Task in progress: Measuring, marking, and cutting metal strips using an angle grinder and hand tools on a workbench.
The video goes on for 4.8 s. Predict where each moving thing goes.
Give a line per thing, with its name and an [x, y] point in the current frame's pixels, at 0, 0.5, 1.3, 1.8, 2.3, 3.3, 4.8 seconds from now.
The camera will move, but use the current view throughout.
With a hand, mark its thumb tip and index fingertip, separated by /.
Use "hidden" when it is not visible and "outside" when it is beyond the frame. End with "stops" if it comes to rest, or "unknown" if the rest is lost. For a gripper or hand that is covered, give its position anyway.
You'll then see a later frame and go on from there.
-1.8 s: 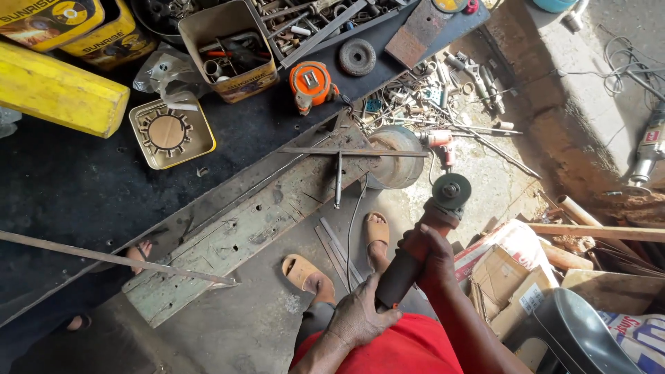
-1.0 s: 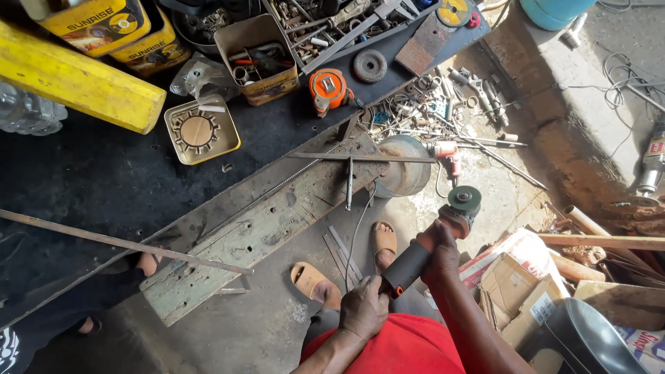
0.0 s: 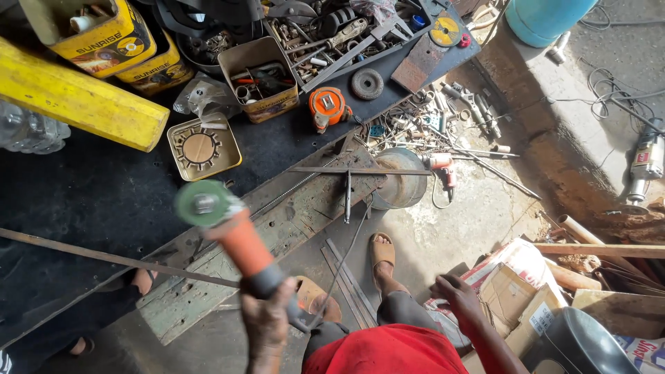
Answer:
orange and grey angle grinder: [244, 247] [162, 228] [145, 226] [160, 208] stops
green cutting disc with yellow label: [445, 31] [445, 31] outside outside [378, 126] [372, 191] [385, 175]
left hand: [291, 282]/[269, 273] [215, 239]/[195, 237] [195, 237]/[176, 265] [271, 216]/[258, 214] [370, 182]/[377, 179] [362, 205]/[360, 222] unknown
right hand: [437, 278]/[432, 281] [454, 285]/[451, 284] [436, 50]/[454, 21] [476, 16]/[471, 26] [391, 158]/[394, 173] [361, 238]/[362, 206] [375, 214]/[388, 198]

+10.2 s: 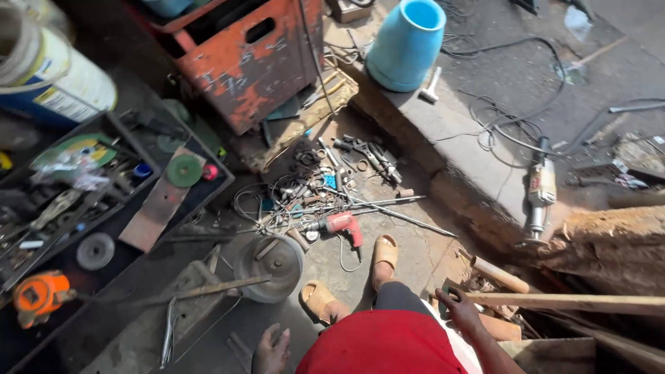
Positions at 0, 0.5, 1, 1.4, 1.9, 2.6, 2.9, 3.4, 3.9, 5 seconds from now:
green cutting disc with yellow label: [449, 295] [431, 289] [405, 275] [378, 284] outside outside outside outside outside outside
left hand: [286, 329]/[280, 325] outside outside outside outside outside outside outside outside outside
right hand: [437, 289]/[445, 289] [416, 284]/[425, 281] [389, 268]/[394, 267] [358, 281]/[368, 267] outside outside outside outside outside outside/[46, 369]

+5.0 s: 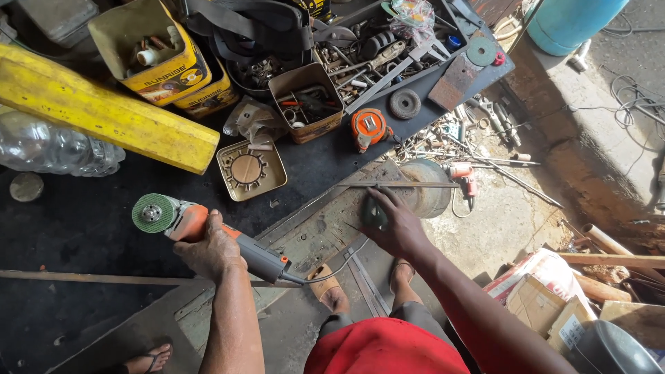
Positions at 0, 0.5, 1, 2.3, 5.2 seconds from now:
orange and grey angle grinder: [215, 234] [217, 232] [278, 256] [453, 241] hidden
green cutting disc with yellow label: [374, 213] [327, 160] stops
left hand: [221, 214]/[188, 235] [218, 216]/[189, 236] [261, 244]/[251, 227] [447, 242]/[424, 225] outside
right hand: [364, 229]/[368, 189] [369, 259]/[372, 238] [364, 312]/[357, 290] [505, 174]/[501, 173] outside

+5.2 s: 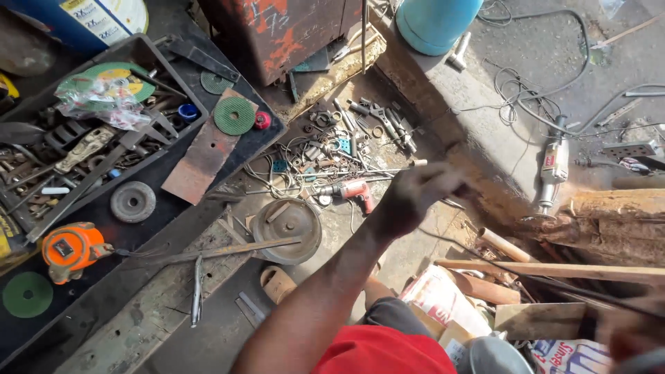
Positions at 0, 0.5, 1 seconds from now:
left hand: [455, 177]/[470, 195] [455, 225]/[452, 200] [368, 260]/[357, 241]

